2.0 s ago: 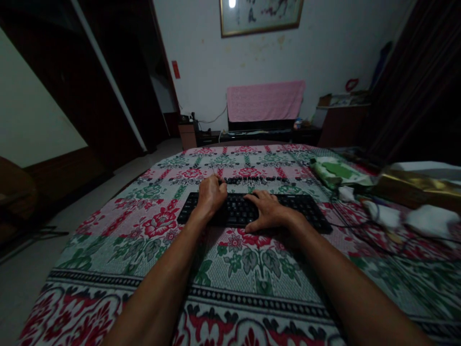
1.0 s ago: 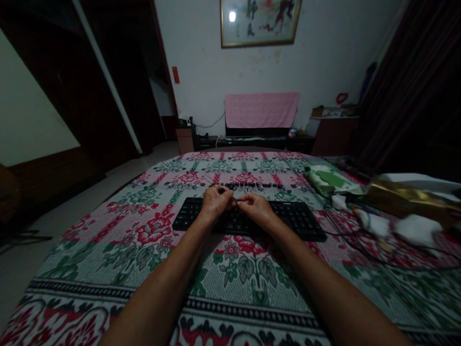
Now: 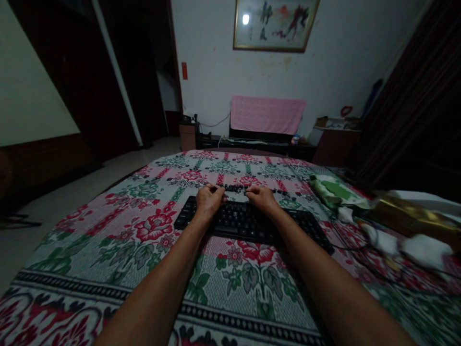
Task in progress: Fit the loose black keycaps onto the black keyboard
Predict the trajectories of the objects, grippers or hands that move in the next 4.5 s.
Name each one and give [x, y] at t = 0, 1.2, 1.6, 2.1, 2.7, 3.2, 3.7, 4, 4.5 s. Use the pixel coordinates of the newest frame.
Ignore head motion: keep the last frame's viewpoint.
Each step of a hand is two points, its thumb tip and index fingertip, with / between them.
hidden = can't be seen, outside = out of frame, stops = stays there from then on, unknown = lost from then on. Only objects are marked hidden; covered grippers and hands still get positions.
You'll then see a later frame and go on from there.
thin keycap puller with black handle: [213, 189] [215, 189] [213, 188] [218, 192] [219, 194] [214, 193] [214, 190] [221, 190] [226, 191]
left hand: [223, 187]/[222, 189] [224, 190]/[223, 192] [221, 191]/[221, 193] [225, 195]/[224, 196] [223, 197]/[222, 197] [219, 197]/[219, 197] [223, 194]/[223, 194] [232, 194]/[233, 194] [238, 193]/[237, 194]
right hand: [247, 194]/[245, 193] [243, 187]/[242, 191] [249, 213]/[247, 200] [250, 247]/[244, 205] [244, 250]/[239, 207] [244, 250]/[239, 207] [239, 232]/[238, 205] [239, 210]/[235, 206] [239, 206]/[241, 205]

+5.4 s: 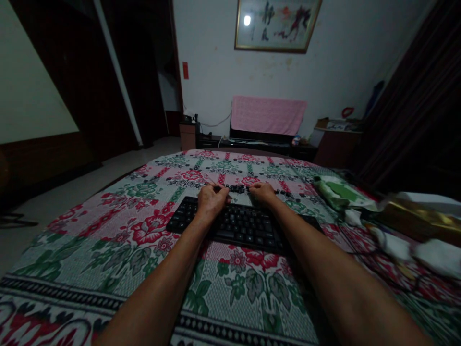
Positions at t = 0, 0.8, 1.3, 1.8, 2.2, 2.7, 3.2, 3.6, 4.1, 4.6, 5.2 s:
thin keycap puller with black handle: [217, 189] [217, 190] [219, 192] [224, 195] [225, 196] [215, 193] [217, 194] [229, 197] [225, 193] [223, 190] [228, 191]
left hand: [227, 188]/[226, 189] [226, 189]/[225, 190] [226, 195]/[225, 195] [229, 198]/[228, 197] [229, 199]/[228, 198] [225, 198]/[225, 200] [225, 198]/[225, 199] [232, 200]/[231, 198] [230, 197]/[229, 196] [236, 195]/[233, 194] [245, 192]/[239, 193]

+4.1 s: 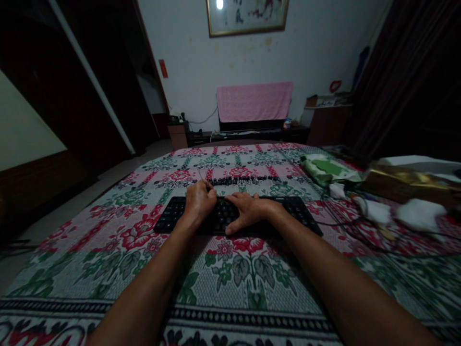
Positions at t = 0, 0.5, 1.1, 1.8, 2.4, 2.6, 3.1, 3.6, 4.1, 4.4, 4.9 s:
thin keycap puller with black handle: [208, 187] [203, 185] [208, 185] [192, 185] [195, 187] [197, 187] [198, 187] [200, 186] [205, 189] [209, 191] [200, 207]
black keycap: hidden [221, 198] [225, 195] [235, 188] [241, 184] [244, 183] [244, 183] [241, 180] hidden hidden hidden
left hand: [212, 190]/[213, 189] [217, 187]/[214, 187] [224, 183]/[219, 185] [205, 178]/[200, 179] [208, 180]/[204, 182] [209, 180]/[205, 183] [210, 181]/[207, 183] [210, 181]/[208, 183] [214, 185]/[213, 187] [217, 190]/[217, 192] [210, 203]/[209, 204]
right hand: [229, 235]/[224, 197] [221, 202]/[218, 199] [223, 199]/[227, 200] [234, 191]/[234, 186] [244, 186]/[241, 185] [245, 185]/[244, 186] [244, 186]/[244, 187] [242, 183]/[240, 182] [250, 185]/[246, 185] [250, 202]/[247, 201] [247, 211]/[245, 207]

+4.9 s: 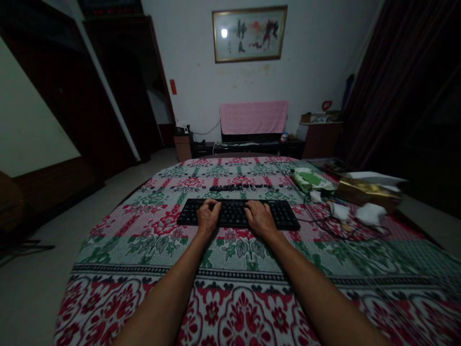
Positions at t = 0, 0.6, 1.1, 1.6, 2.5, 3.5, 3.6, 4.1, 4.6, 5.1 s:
thin keycap puller with black handle: [212, 206] [214, 207] [215, 204] [215, 204] [214, 204] [214, 203] [214, 204] [214, 202] [217, 193] [220, 191]
left hand: [219, 203]/[218, 204] [220, 204]/[220, 206] [221, 201]/[221, 204] [222, 202]/[221, 204] [221, 200]/[221, 202] [221, 200]/[220, 202] [221, 200]/[220, 202] [220, 199]/[219, 200] [223, 191]/[222, 192] [225, 192]/[225, 193]
right hand: [246, 209]/[245, 207] [246, 209]/[245, 206] [244, 209]/[244, 206] [241, 223]/[241, 209] [241, 220]/[241, 208] [241, 220]/[241, 208] [240, 219]/[241, 206] [240, 223]/[241, 201] stops

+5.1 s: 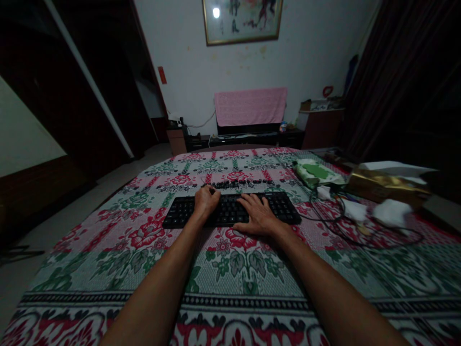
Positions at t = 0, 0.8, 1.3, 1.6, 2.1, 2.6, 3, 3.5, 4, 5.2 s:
thin keycap puller with black handle: [212, 190] [211, 188] [210, 187] [218, 185] [210, 186] [208, 185] [222, 181] [217, 187] [221, 189] [211, 184]
black keycap: hidden hidden hidden hidden hidden hidden hidden hidden [235, 202] [241, 184]
left hand: [218, 191]/[217, 192] [215, 193]/[216, 191] [216, 192]/[216, 190] [219, 191]/[221, 190] [215, 192]/[216, 190] [216, 191]/[216, 190] [221, 184]/[223, 184] [226, 193]/[226, 190] [231, 192]/[231, 190] [220, 182]/[219, 183]
right hand: [235, 228]/[237, 201] [235, 229]/[237, 201] [234, 229]/[237, 201] [235, 229]/[237, 200] [235, 229]/[236, 201] [234, 229]/[236, 201] [234, 229]/[236, 200] [235, 213]/[235, 198] [237, 207]/[235, 204] [243, 187]/[241, 186]

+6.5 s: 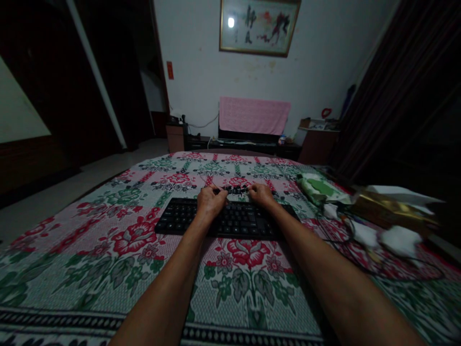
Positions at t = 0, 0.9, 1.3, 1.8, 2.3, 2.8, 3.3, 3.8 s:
thin keycap puller with black handle: [216, 191] [217, 190] [215, 191] [214, 190] [210, 189] [202, 188] [207, 189] [206, 197]
left hand: [225, 191]/[224, 193] [225, 191]/[225, 193] [224, 190]/[224, 192] [223, 190]/[223, 192] [219, 188]/[219, 190] [212, 186]/[211, 188] [213, 189]/[213, 189] [210, 197]/[210, 195]
right hand: [250, 189]/[248, 191] [246, 190]/[243, 189] [246, 191]/[243, 191] [247, 193]/[244, 192] [264, 196]/[262, 196] [272, 199]/[270, 202] [272, 199]/[271, 203] [251, 180]/[247, 180]

